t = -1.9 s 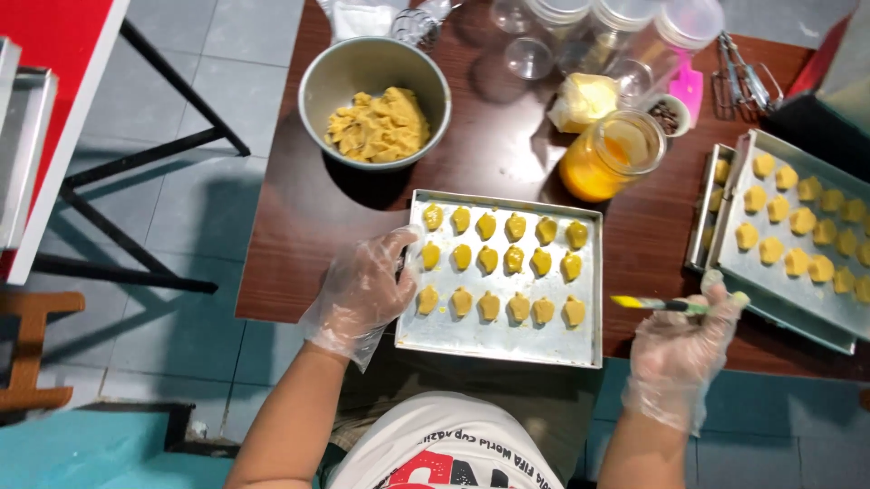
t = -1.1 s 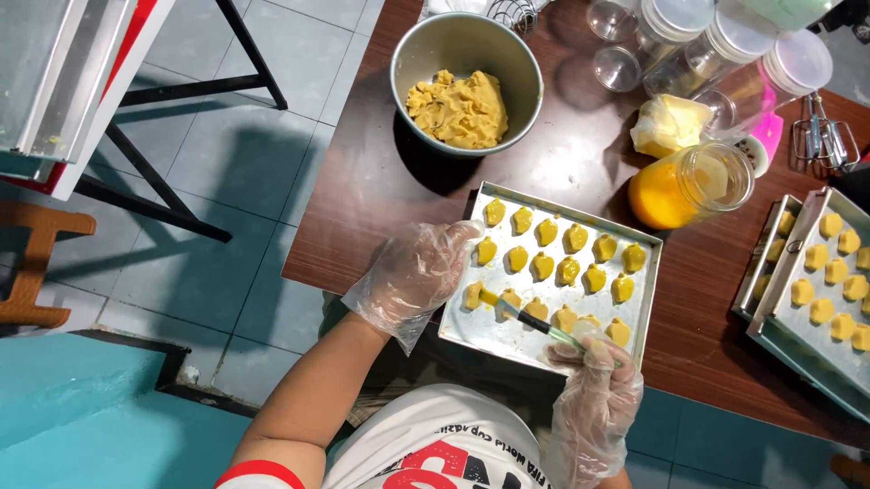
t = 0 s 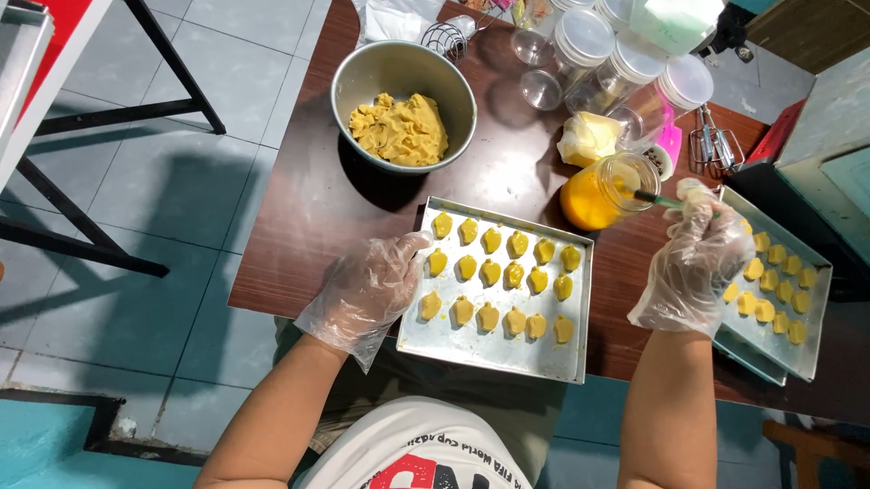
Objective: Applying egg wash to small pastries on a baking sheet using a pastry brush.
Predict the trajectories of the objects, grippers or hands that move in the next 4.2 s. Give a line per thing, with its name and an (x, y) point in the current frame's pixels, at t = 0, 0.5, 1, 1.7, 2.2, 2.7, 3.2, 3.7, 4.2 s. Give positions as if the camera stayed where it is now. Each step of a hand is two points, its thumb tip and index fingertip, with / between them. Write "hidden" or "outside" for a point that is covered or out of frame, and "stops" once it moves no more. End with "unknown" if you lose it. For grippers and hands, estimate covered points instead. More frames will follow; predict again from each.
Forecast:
pastry brush with green and black handle: (655, 198) (666, 197) (670, 200) (504, 315) (476, 317) (493, 321) (495, 333) (481, 337) (486, 326)
right hand: (707, 202)/(683, 187) (712, 215)/(697, 202) (703, 218)/(698, 215) (562, 333)/(545, 333) (529, 327)/(517, 321) (552, 338)/(534, 331) (552, 356)/(539, 342) (535, 357)/(518, 348) (536, 352)/(528, 347)

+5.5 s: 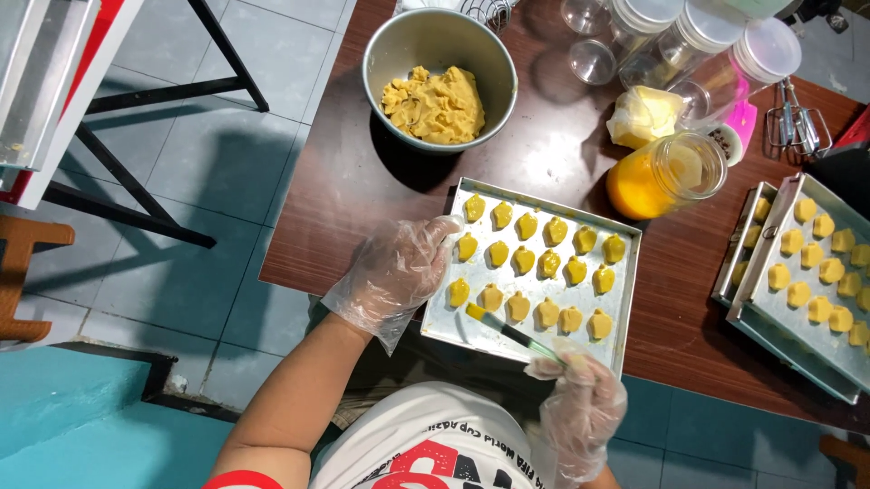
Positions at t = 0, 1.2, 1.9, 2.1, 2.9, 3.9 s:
pastry brush with green and black handle: (521, 337) (577, 334) (543, 314) (563, 319) (561, 311) (550, 319)
right hand: (579, 359)/(560, 356) (643, 365)/(620, 359) (606, 334)/(590, 332) (629, 336)/(613, 332) (630, 331)/(615, 329) (614, 333)/(604, 336)

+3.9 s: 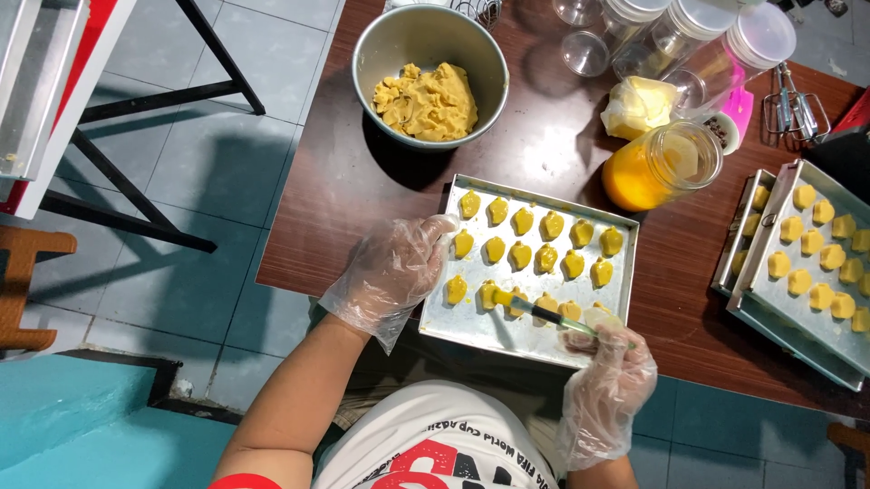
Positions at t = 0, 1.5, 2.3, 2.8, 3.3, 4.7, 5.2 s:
pastry brush with green and black handle: (549, 315) (550, 314) (549, 306) (539, 306) (541, 300) (723, 159) (713, 169)
right hand: (613, 328)/(603, 331) (613, 324)/(605, 332) (610, 315)/(600, 322) (600, 317)/(590, 319) (600, 309)/(592, 314) (791, 161)/(762, 153) (772, 170)/(748, 161)

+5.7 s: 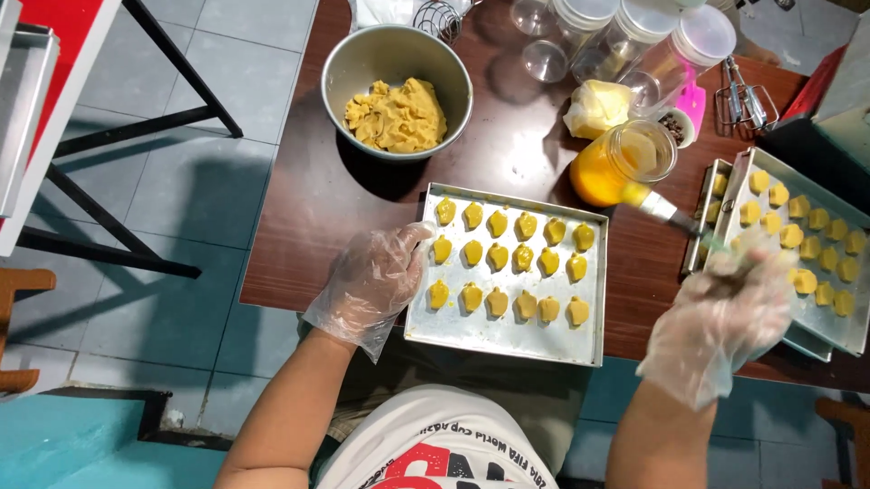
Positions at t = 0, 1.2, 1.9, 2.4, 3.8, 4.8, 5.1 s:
pastry brush with green and black handle: (688, 224) (557, 316) (549, 316) (541, 317) (541, 335) (565, 315) (554, 318)
right hand: (784, 257)/(756, 249) (622, 332)/(605, 331) (613, 337)/(596, 332) (608, 338)/(585, 330) (608, 351)/(585, 348) (630, 339)/(609, 335) (621, 338)/(600, 336)

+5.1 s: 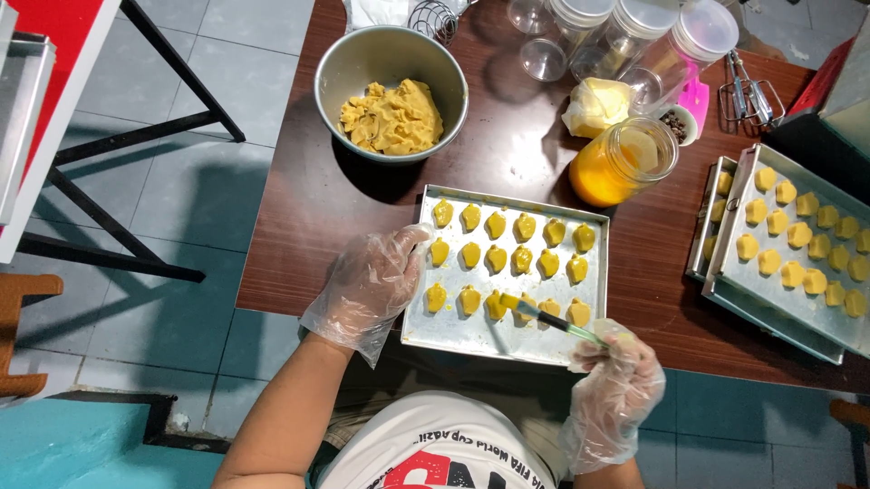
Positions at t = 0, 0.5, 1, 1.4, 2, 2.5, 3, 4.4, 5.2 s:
pastry brush with green and black handle: (556, 322) (580, 322) (546, 319) (559, 317) (585, 325) (548, 317) (558, 320) (579, 340) (573, 336)
right hand: (624, 343)/(603, 340) (646, 342)/(624, 338) (612, 336)/(595, 332) (627, 334)/(610, 330) (653, 342)/(635, 342) (613, 334)/(596, 333) (622, 332)/(610, 337) (650, 356)/(632, 354) (637, 350)/(626, 351)

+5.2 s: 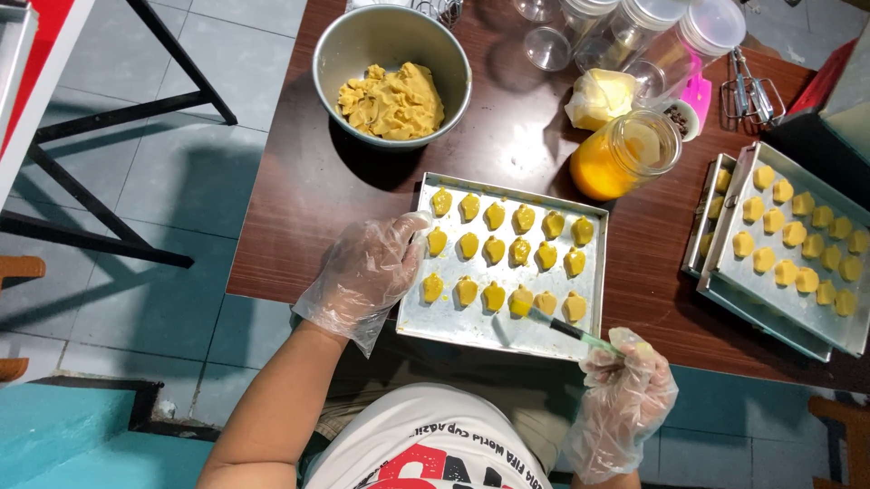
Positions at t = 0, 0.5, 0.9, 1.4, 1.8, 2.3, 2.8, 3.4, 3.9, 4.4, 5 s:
pastry brush with green and black handle: (570, 330) (559, 328) (549, 314) (578, 336) (542, 307) (636, 306) (680, 267) (672, 158) (672, 157) (665, 163) (663, 160)
left hand: (417, 245)/(420, 224) (417, 245)/(420, 224) (416, 245)/(420, 225) (417, 247)/(421, 224) (417, 245)/(419, 223) (412, 245)/(419, 228) (410, 248)/(420, 230) (413, 242)/(422, 225) (424, 246)/(408, 249) (409, 234)/(412, 192) (428, 258)/(418, 210)
right hand: (634, 345)/(622, 346) (618, 340)/(608, 344) (612, 328)/(599, 329) (644, 350)/(629, 352) (609, 323)/(587, 320) (694, 308)/(699, 320) (736, 281)/(727, 293) (709, 129)/(691, 149) (732, 144)/(714, 153) (719, 142)/(694, 152) (722, 149)/(704, 149)

